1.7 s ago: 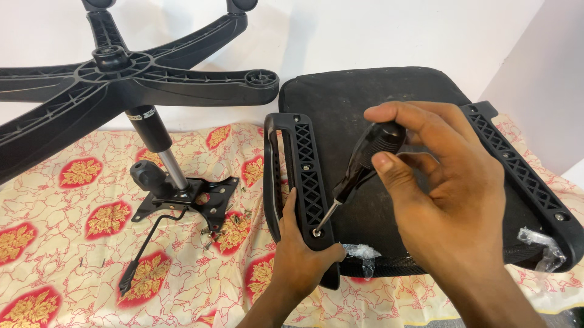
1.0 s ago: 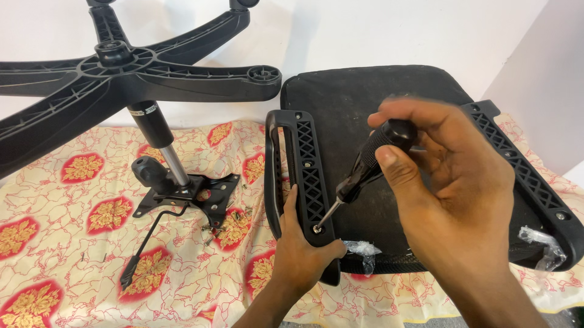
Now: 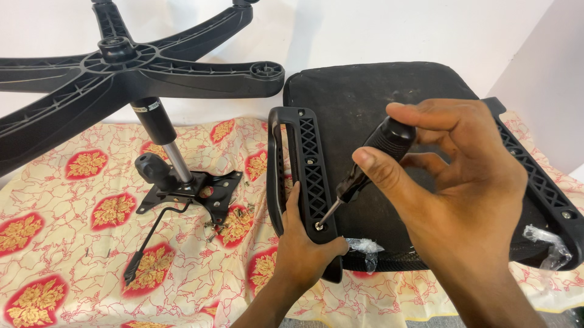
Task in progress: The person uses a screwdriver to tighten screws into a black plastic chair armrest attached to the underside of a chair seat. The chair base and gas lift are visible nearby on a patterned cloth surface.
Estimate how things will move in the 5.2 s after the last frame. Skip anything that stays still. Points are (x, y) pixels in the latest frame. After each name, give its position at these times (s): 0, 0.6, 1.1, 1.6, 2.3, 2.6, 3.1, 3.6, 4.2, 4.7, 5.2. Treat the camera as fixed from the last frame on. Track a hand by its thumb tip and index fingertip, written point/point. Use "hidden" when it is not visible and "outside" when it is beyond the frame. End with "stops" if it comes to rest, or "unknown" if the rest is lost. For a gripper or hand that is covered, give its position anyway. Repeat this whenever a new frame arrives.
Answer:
black-handled screwdriver: (361, 169) (362, 167) (363, 163) (360, 170) (359, 168) (359, 163) (361, 165) (359, 170) (359, 166) (357, 164) (351, 162)
right hand: (370, 156)/(395, 120) (383, 156)/(391, 110) (386, 143)/(409, 88) (365, 153)/(392, 117) (361, 147)/(390, 110) (382, 141)/(392, 93) (376, 138)/(396, 96) (363, 149)/(392, 108) (364, 143)/(383, 102) (364, 139)/(377, 98) (374, 140)/(371, 87)

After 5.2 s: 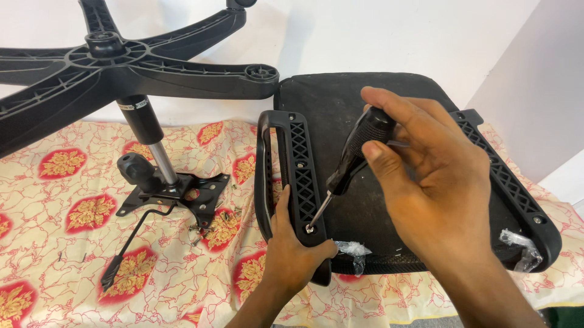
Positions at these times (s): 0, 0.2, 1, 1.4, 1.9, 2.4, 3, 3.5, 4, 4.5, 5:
right hand: (370, 145)/(368, 93) (352, 151)/(365, 106) (353, 150)/(367, 104) (347, 158)/(365, 109) (372, 155)/(375, 105) (365, 154)/(383, 110) (352, 149)/(367, 105) (350, 148)/(364, 112) (346, 158)/(378, 112) (366, 158)/(365, 105) (355, 154)/(364, 111)

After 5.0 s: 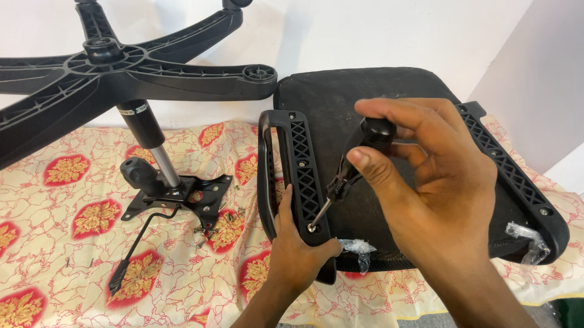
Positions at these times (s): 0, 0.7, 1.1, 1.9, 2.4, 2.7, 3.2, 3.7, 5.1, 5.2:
black-handled screwdriver: (349, 169) (347, 172) (343, 168) (341, 169) (347, 166) (349, 171) (347, 164) (379, 150) (329, 173) (329, 173)
right hand: (354, 152)/(363, 108) (342, 157)/(355, 111) (363, 154)/(370, 102) (341, 161)/(351, 106) (365, 152)/(368, 97) (351, 149)/(363, 110) (368, 146)/(376, 96) (417, 108)/(434, 78) (319, 215)/(319, 199) (316, 237)/(314, 216)

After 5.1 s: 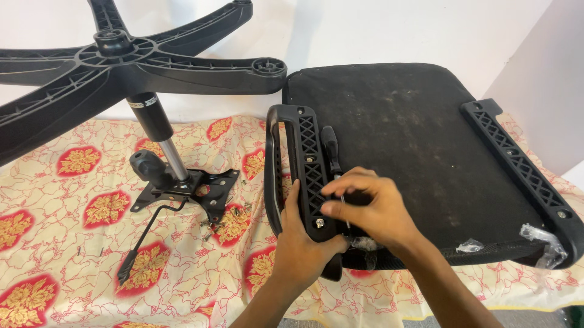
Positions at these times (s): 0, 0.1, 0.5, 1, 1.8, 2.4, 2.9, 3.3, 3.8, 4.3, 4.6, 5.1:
black-handled screwdriver: (335, 169) (335, 169) (335, 169) (335, 169) (335, 169) (335, 169) (335, 169) (340, 169) (347, 171) (366, 147) (372, 139) (357, 110)
silver screw: (319, 222) (319, 222) (317, 221) (324, 194) (278, 182) hidden hidden hidden hidden hidden hidden hidden
left hand: (342, 242)/(292, 183) (341, 245)/(289, 183) (343, 246)/(289, 182) (345, 238)/(289, 183) (284, 192)/(282, 192) (246, 228)/(248, 238) (240, 222)/(241, 228) (282, 192)/(286, 199) (330, 189)/(290, 174) (329, 188)/(296, 175) (333, 193)/(299, 167) (330, 196)/(296, 172)
right hand: (324, 211)/(324, 195) (320, 232)/(318, 212) (315, 229)/(316, 219) (331, 191)/(328, 189) (335, 184)/(331, 180) (333, 188)/(330, 182) (334, 188)/(331, 182) (331, 175)/(353, 155) (345, 175)/(350, 170) (363, 150)/(356, 150) (366, 144)/(360, 140) (341, 128)/(340, 116)

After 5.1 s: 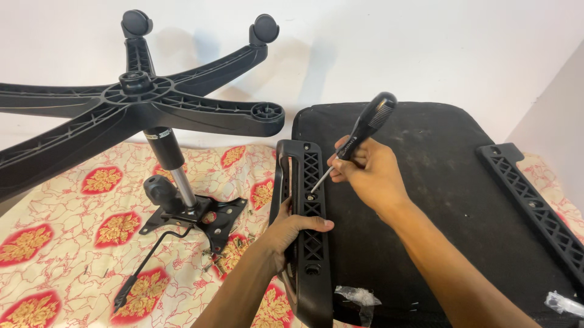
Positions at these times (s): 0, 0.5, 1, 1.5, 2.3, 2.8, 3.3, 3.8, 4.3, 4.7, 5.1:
black-handled screwdriver: (352, 142) (338, 136) (330, 140) (322, 135) (316, 135) (320, 133) (317, 128) (312, 122) (309, 123) (313, 128) (304, 136)
silver screw: (310, 197) (310, 197) (310, 197) (307, 190) (303, 186) (305, 183) (306, 175) (301, 164) (299, 164) (302, 172) (299, 181)
left hand: (327, 228)/(295, 200) (329, 223)/(290, 199) (329, 222)/(290, 201) (326, 220)/(285, 202) (326, 219)/(290, 198) (325, 216)/(292, 195) (325, 218)/(290, 201) (324, 222)/(294, 210) (325, 220)/(288, 205) (324, 206)/(298, 184) (306, 149)/(319, 161)
right hand: (338, 159)/(336, 146) (326, 156)/(326, 144) (307, 145)/(319, 131) (300, 137)/(342, 83) (299, 108)/(318, 79) (308, 107)/(323, 77) (306, 102)/(316, 74) (301, 99)/(308, 73) (299, 106)/(304, 71) (308, 110)/(305, 77) (296, 120)/(292, 86)

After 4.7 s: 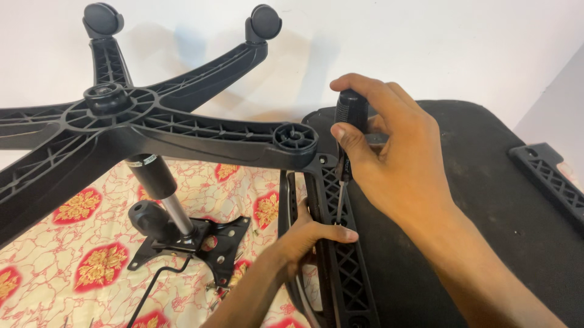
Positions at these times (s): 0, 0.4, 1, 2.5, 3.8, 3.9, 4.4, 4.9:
black-handled screwdriver: (346, 155) (335, 167) (340, 160) (352, 155) (346, 155) (346, 154) (349, 156) (341, 156)
silver screw: (338, 223) (331, 233) (333, 229) stops
left hand: (348, 236)/(313, 202) (322, 163)/(336, 175) (326, 164)/(344, 174) (322, 162)/(332, 181) (322, 162)/(330, 180) stops
right hand: (336, 127)/(335, 86) (323, 143)/(319, 99) (314, 136)/(321, 98) (336, 132)/(347, 87) (330, 134)/(335, 88) (329, 134)/(334, 86) (334, 134)/(332, 89) (343, 134)/(314, 97)

